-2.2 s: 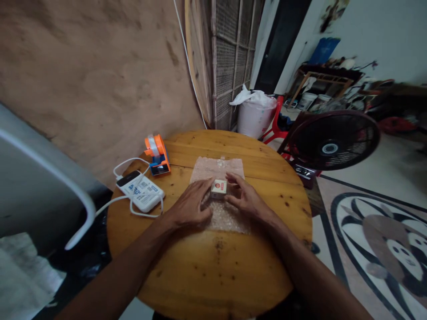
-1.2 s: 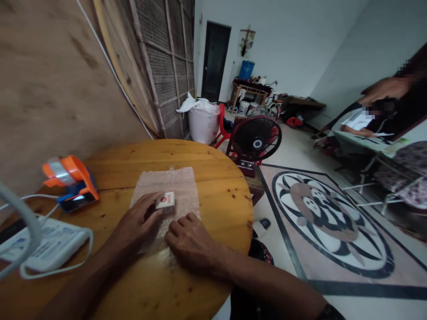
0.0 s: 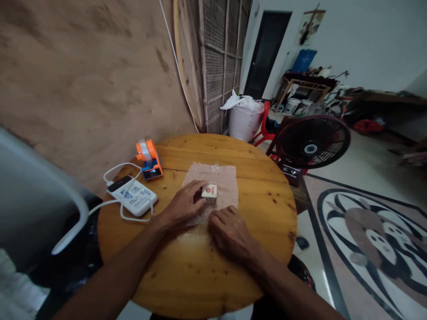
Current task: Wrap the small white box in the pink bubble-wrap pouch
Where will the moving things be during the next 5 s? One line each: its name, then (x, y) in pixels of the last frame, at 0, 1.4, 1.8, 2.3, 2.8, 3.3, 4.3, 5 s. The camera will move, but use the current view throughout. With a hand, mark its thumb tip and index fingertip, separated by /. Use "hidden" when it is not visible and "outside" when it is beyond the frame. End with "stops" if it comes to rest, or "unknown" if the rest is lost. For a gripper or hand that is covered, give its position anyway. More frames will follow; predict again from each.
left hand: (203, 200)/(211, 183) (207, 201)/(211, 188) (199, 205)/(201, 177) (201, 193)/(205, 188) (204, 196)/(205, 197) stops
right hand: (213, 224)/(212, 228) (212, 216)/(210, 217) (214, 192)/(216, 195) (219, 192)/(222, 193) stops

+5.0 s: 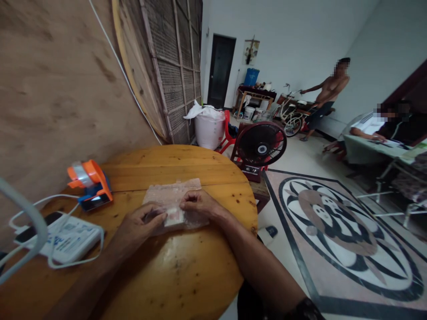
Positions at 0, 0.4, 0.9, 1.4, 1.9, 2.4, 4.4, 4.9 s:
small white box: (174, 217) (174, 217) (175, 217) (174, 217) (175, 217) (175, 219) (170, 222) (167, 225)
left hand: (167, 214)/(165, 214) (167, 214)/(165, 215) (167, 215)/(166, 215) (166, 214)/(165, 214) (167, 215)/(166, 217) (166, 215)/(165, 217) (167, 214)/(165, 212) (157, 219)/(154, 213)
right hand: (180, 207)/(184, 207) (180, 205)/(185, 207) (180, 204)/(186, 206) (180, 204)/(187, 206) (181, 204)/(187, 206) (180, 205)/(189, 206) (169, 236)/(171, 226) (171, 235)/(174, 227)

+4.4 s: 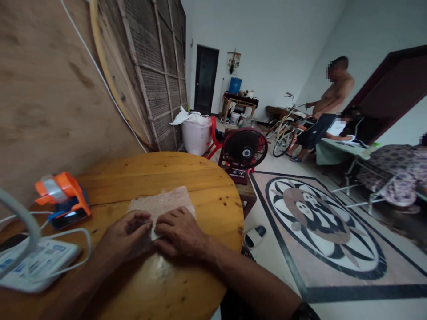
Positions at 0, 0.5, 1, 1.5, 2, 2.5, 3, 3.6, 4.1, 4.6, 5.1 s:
small white box: (155, 230) (153, 234) (155, 233) (148, 233) (151, 231) hidden hidden (167, 224) (165, 226) (164, 227) (169, 224)
pink bubble-wrap pouch: (160, 214) (157, 221) (156, 222) (155, 218) (156, 213) (162, 210) (162, 211) (169, 215) (168, 214) (167, 212) (169, 210)
left hand: (152, 223)/(150, 221) (141, 228)/(138, 223) unknown
right hand: (154, 245)/(156, 234) (156, 243)/(159, 235) (156, 243)/(159, 235) (155, 242)/(156, 237) (156, 240)/(156, 235) (157, 240)/(152, 235) (162, 238)/(156, 229) (192, 220)/(193, 214) (183, 216)/(188, 221) (184, 215)/(186, 218) (184, 215)/(186, 216)

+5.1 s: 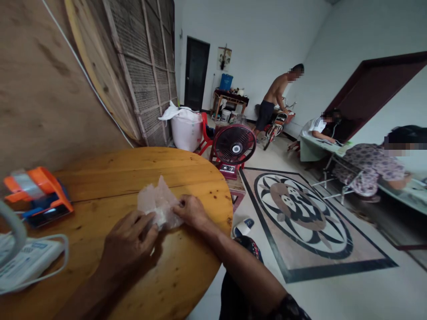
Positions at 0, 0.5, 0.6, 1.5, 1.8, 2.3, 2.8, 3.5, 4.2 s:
pink bubble-wrap pouch: (159, 204) (159, 204) (159, 204) (149, 205) (148, 206) (149, 206) (149, 205) (151, 204) (151, 207)
left hand: (154, 225)/(155, 218) (153, 225)/(157, 219) (153, 225)/(157, 218) (154, 225)/(159, 217) (153, 225)/(154, 211) (145, 223)/(149, 212) (153, 217)/(151, 220) (151, 219)/(153, 213) (151, 219)/(153, 223)
right hand: (174, 209)/(177, 210) (175, 207)/(178, 207) (174, 207)/(177, 207) (156, 207)/(159, 213) (159, 211)/(154, 218) (156, 222)/(150, 217) (156, 225)/(152, 221) (162, 219)/(150, 219) (154, 198)/(162, 202)

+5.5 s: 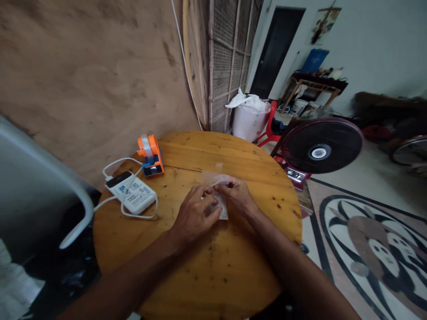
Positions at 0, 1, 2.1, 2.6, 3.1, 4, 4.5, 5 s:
pink bubble-wrap pouch: (219, 194) (220, 208) (219, 212) (219, 210) (219, 208) (219, 210) (222, 214) (221, 215)
left hand: (217, 207)/(219, 206) (213, 208)/(214, 207) (209, 218)/(222, 204) (213, 212)/(218, 204) (221, 211)/(225, 201) (223, 217)/(229, 201) (224, 223)/(231, 202) (223, 224)/(230, 207)
right hand: (214, 187)/(216, 188) (222, 221)/(215, 203) (225, 218)/(217, 201) (222, 220)/(218, 203) (219, 221)/(218, 202) (221, 217)/(220, 203) (232, 197)/(227, 193) (223, 196)/(221, 201)

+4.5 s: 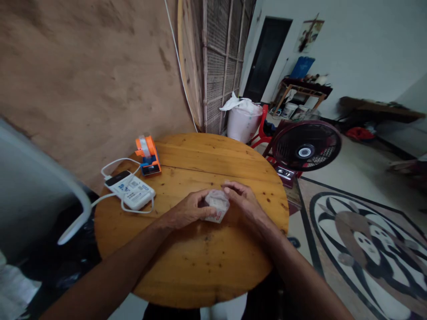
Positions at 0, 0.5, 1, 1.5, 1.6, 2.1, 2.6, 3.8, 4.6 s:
small white box: (216, 206) (215, 207) (212, 209) (211, 205) (210, 205) (211, 198) (214, 201) (215, 205) (215, 207)
pink bubble-wrap pouch: (216, 205) (215, 206) (212, 208) (211, 205) (210, 204) (211, 198) (214, 200) (215, 204) (215, 207)
left hand: (218, 212)/(225, 195) (217, 214)/(223, 199) (215, 207)/(218, 197) (214, 200)/(217, 194) (213, 198)/(216, 193) (208, 190)/(213, 187) (212, 194)/(216, 189) (213, 211)/(217, 188) (213, 210)/(213, 200)
right hand: (225, 190)/(221, 188) (217, 189)/(216, 194) (216, 203)/(209, 202) (218, 202)/(210, 199) (217, 204)/(210, 197) (208, 214)/(215, 189) (213, 212)/(225, 185) (216, 213)/(223, 190) (221, 195)/(216, 198)

